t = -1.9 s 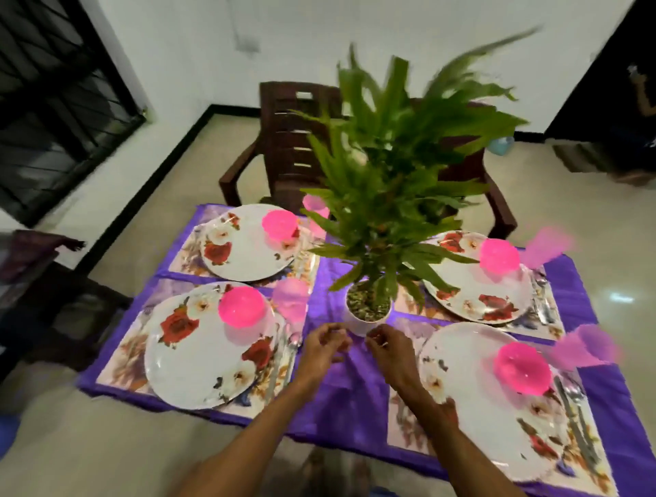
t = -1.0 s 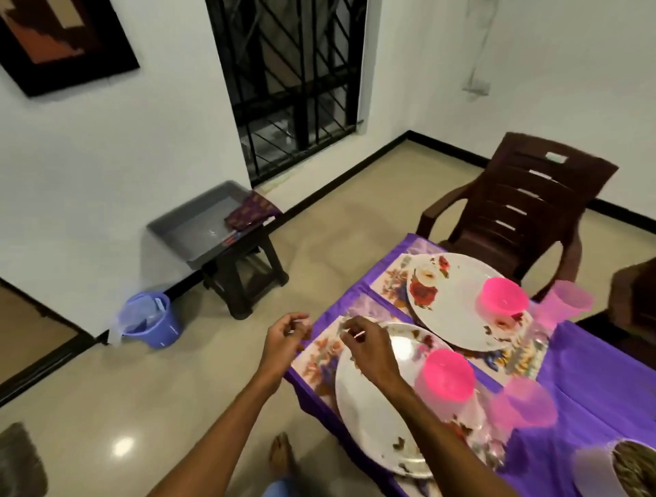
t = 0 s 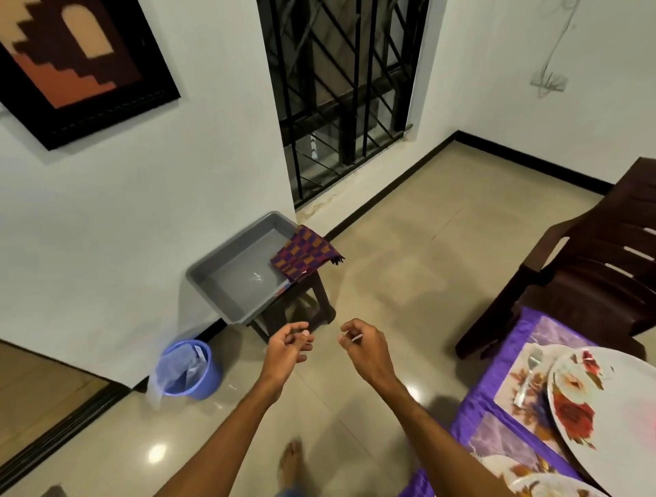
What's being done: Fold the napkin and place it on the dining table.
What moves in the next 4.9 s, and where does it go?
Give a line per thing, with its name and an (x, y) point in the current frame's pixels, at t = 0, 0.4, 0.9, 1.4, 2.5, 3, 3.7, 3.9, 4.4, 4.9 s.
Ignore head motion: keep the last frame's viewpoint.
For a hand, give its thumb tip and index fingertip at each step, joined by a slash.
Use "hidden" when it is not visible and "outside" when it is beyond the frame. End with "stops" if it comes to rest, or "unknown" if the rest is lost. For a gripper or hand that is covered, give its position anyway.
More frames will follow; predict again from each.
stack of checkered napkins: (304, 253) (304, 253) (304, 253) (305, 255) (337, 275) outside outside outside outside outside
left hand: (305, 333)/(308, 326) (266, 278)/(269, 275) (278, 259)/(279, 266) (289, 255)/(287, 261) (322, 247)/(327, 239) (480, 425)/(493, 410) outside outside outside outside
right hand: (340, 336)/(341, 332) (311, 283)/(314, 280) (326, 247)/(333, 251) (328, 236)/(328, 248) (364, 294)/(386, 279) outside outside outside outside outside

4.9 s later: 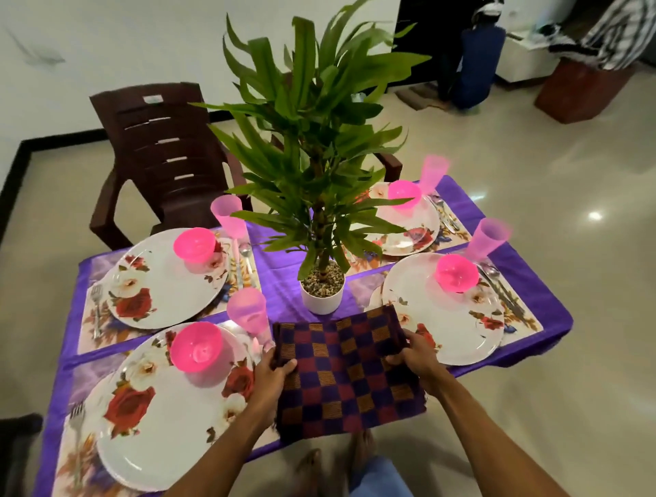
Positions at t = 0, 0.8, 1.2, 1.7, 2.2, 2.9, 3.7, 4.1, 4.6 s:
purple and orange checkered napkin: hidden hidden hidden (354, 374) (380, 363) (362, 370) (248, 415) (202, 409) (188, 395)
left hand: (296, 362)/(292, 344) (292, 358)/(290, 334) (277, 356)/(278, 342) (301, 346)/(297, 339) (371, 333)/(370, 322) (333, 325)/(342, 310) (181, 401)/(186, 385) (108, 404)/(112, 390) (113, 409)/(125, 399)
right hand: (391, 362)/(388, 336) (376, 328)/(370, 307) (379, 330)/(378, 315) (391, 319)/(391, 318) (386, 327)/(388, 320) (398, 370)/(391, 318) (301, 365)/(289, 372) (249, 355)/(226, 342) (224, 341)/(201, 342)

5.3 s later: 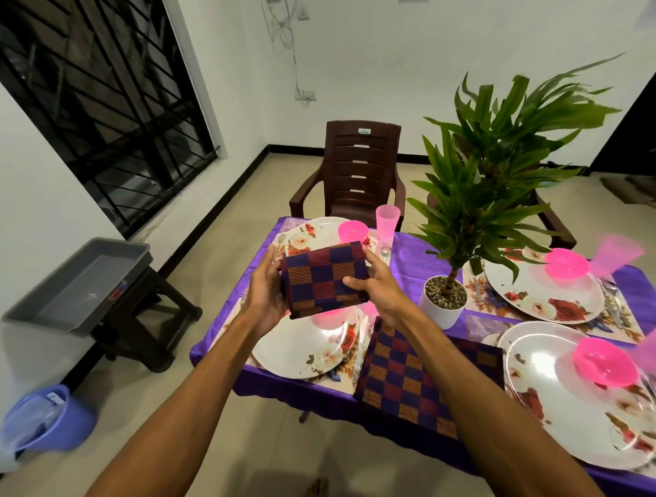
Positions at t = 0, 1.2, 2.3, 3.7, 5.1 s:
purple and orange checkered napkin: (325, 279) (341, 291) (381, 238) (407, 255) (410, 256)
left hand: (279, 251)/(298, 260) (336, 282)/(333, 275) (337, 226)/(337, 220) (363, 232)/(365, 225) (360, 242)/(359, 236)
right hand: (346, 280)/(346, 254) (359, 270)/(351, 263) (391, 247)/(388, 235) (385, 262)/(403, 250) (401, 265)/(399, 258)

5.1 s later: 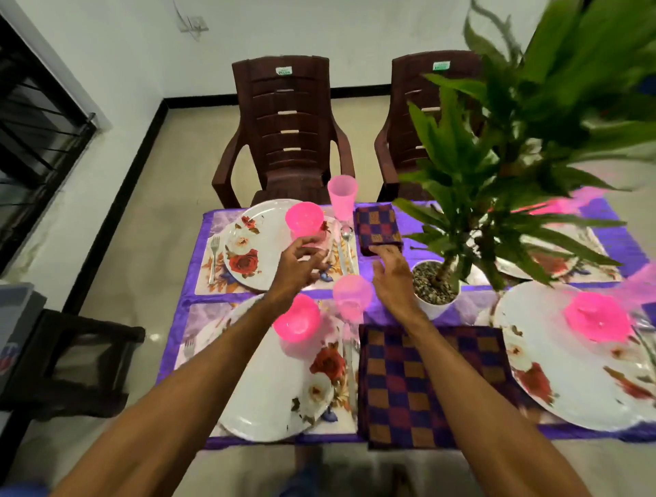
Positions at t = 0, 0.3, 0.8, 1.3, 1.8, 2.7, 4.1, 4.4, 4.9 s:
stack of checkered napkins: (420, 384) (420, 384) (423, 378) (428, 382) (435, 400) stops
purple and orange checkered napkin: hidden hidden hidden hidden hidden (469, 396) (437, 378) (425, 377) (404, 390)
left hand: (325, 253)/(321, 242) (361, 321)/(360, 309) (391, 381)/(381, 364) (386, 365)/(366, 341) (378, 374)/(377, 327) (408, 342)/(405, 341) (416, 364)/(412, 349) (400, 377)/(394, 351) (357, 382)/(377, 380)
right hand: (379, 264)/(374, 253) (417, 314)/(408, 302) (484, 396)/(494, 377) (489, 375)/(500, 348) (486, 372)/(485, 333) (527, 345)/(534, 338) (451, 386)/(434, 357) (449, 373)/(435, 350) (439, 370)/(439, 375)

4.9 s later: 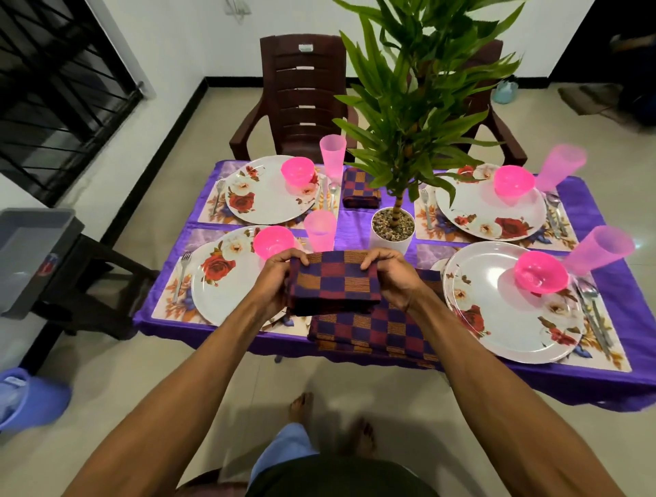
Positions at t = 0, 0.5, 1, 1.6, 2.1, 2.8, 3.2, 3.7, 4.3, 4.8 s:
purple and orange checkered napkin: (333, 279) (322, 274) (311, 263) (321, 260) (374, 265) (478, 245) (532, 217) (603, 179) (583, 206) (584, 202)
left hand: (298, 269)/(310, 264) (285, 265)/(299, 251) (297, 275)/(294, 263) (308, 270)/(306, 262) (360, 269)/(361, 258) (470, 243)/(463, 225) (519, 217)/(515, 201) (583, 177)/(578, 171) (572, 199)/(567, 196) (568, 194)/(566, 190)
right hand: (369, 275)/(359, 266) (338, 280)/(337, 258) (331, 272)/(332, 255) (331, 270)/(334, 260) (386, 262)/(387, 246) (498, 248)/(495, 224) (554, 227)/(550, 199) (629, 189)/(624, 166) (608, 212)/(596, 196) (568, 218)/(571, 201)

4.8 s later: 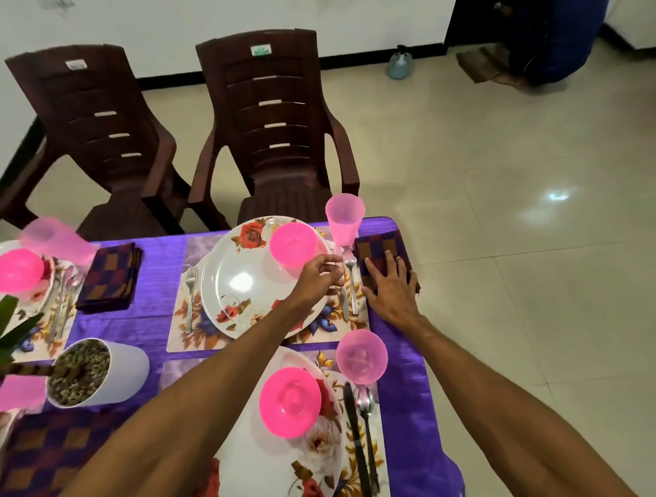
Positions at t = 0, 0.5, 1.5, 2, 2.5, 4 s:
left hand: (340, 269)/(342, 261) (341, 266)/(341, 258) (248, 332)/(252, 317) (46, 457)/(47, 448) (23, 475)/(37, 418) outside
right hand: (363, 287)/(370, 259) (363, 276)/(371, 249) (294, 311)/(294, 295) (106, 469)/(118, 445) (150, 469)/(146, 417) outside

